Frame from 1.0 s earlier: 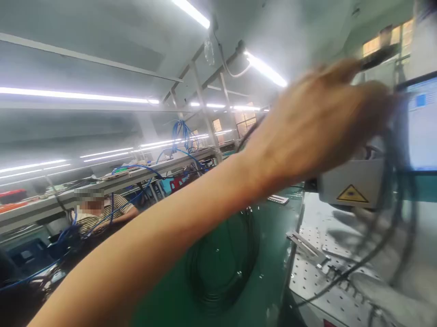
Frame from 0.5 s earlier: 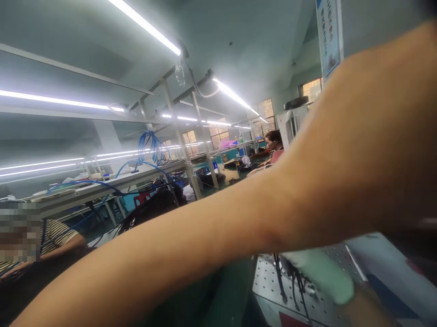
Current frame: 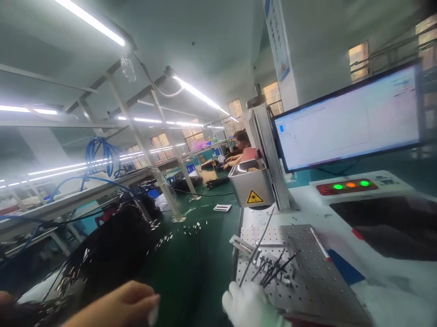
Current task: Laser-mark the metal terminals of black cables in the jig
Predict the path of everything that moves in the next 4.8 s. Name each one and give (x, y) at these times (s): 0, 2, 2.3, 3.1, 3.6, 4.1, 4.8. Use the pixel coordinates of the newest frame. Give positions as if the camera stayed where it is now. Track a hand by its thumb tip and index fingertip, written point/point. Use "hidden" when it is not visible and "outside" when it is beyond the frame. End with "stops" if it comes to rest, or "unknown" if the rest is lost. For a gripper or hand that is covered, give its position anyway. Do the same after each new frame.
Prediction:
bunch of black cables with metal terminals: (263, 268) (253, 272) (252, 267) (262, 265) (267, 276) (259, 270) (249, 262)
left hand: (172, 303)/(160, 321) (257, 293)/(251, 299) (253, 281)/(247, 291) (266, 276)/(258, 288) (273, 289)/(266, 303) unknown

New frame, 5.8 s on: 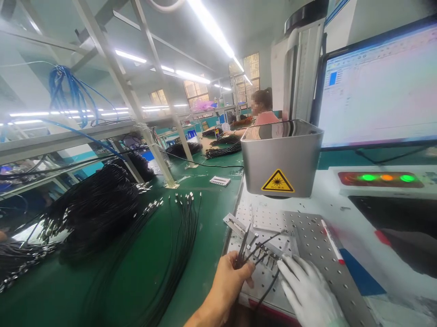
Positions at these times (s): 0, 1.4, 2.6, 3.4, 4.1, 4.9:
bunch of black cables with metal terminals: (249, 253) (263, 270) (254, 265) (239, 272) (244, 246) (264, 256)
left hand: (260, 264)/(252, 269) (259, 289)/(258, 291) (253, 269)/(250, 267) (237, 296)/(234, 294) (255, 254)/(245, 255) (267, 270)/(260, 263)

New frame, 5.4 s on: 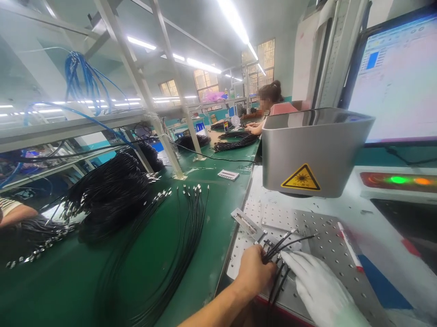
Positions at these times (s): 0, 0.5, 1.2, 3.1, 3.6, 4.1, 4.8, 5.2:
bunch of black cables with metal terminals: (273, 254) (263, 246) (248, 277) (233, 273) (233, 251) (252, 256) (258, 263) (253, 261)
left hand: (271, 269)/(268, 264) (257, 249)/(252, 260) (232, 295)/(221, 311) (140, 313)/(175, 287) (214, 230)/(216, 235) (241, 255)/(239, 267) (247, 266)/(246, 280) (242, 246)/(241, 256)
right hand: (304, 275)/(282, 255) (303, 272)/(278, 256) (300, 271)/(277, 256) (299, 265)/(273, 253) (301, 267)/(273, 252) (299, 268)/(273, 252) (298, 265)/(270, 249) (287, 260)/(269, 250)

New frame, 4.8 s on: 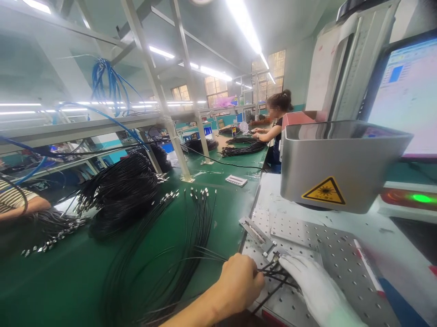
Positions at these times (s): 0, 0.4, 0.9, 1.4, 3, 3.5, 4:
bunch of black cables with metal terminals: (268, 274) (262, 271) (267, 277) (271, 276) (279, 271) (267, 279) (218, 253)
left hand: (257, 276)/(256, 292) (251, 254)/(250, 266) (255, 271)/(254, 275) (256, 280)/(255, 273) (276, 279)/(278, 279) (250, 289)/(252, 284) (237, 274)/(230, 247)
right hand: (311, 281)/(280, 261) (298, 274)/(278, 262) (305, 280)/(278, 262) (304, 280)/(278, 262) (282, 256)/(269, 256) (295, 249)/(276, 238) (293, 252)/(275, 241)

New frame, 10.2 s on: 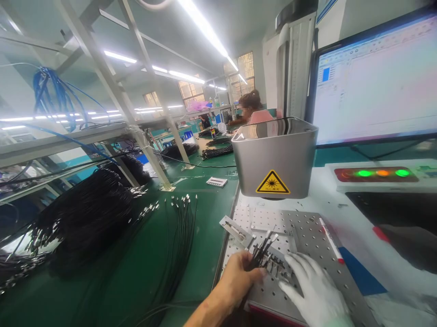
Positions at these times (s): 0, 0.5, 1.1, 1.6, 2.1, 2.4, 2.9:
bunch of black cables with metal terminals: (258, 257) (271, 261) (276, 264) (256, 257) (260, 265) (263, 270) (263, 272)
left hand: (267, 273)/(258, 269) (270, 278)/(265, 281) (275, 281)/(270, 284) (261, 266)/(254, 272) (261, 277)/(252, 288) (262, 280)/(257, 291) (265, 285)/(259, 292)
right hand: (284, 275)/(286, 258) (285, 284)/(285, 267) (289, 283)/(283, 268) (288, 282)/(280, 265) (288, 282)/(281, 266) (290, 283)/(279, 266) (297, 276)/(274, 264)

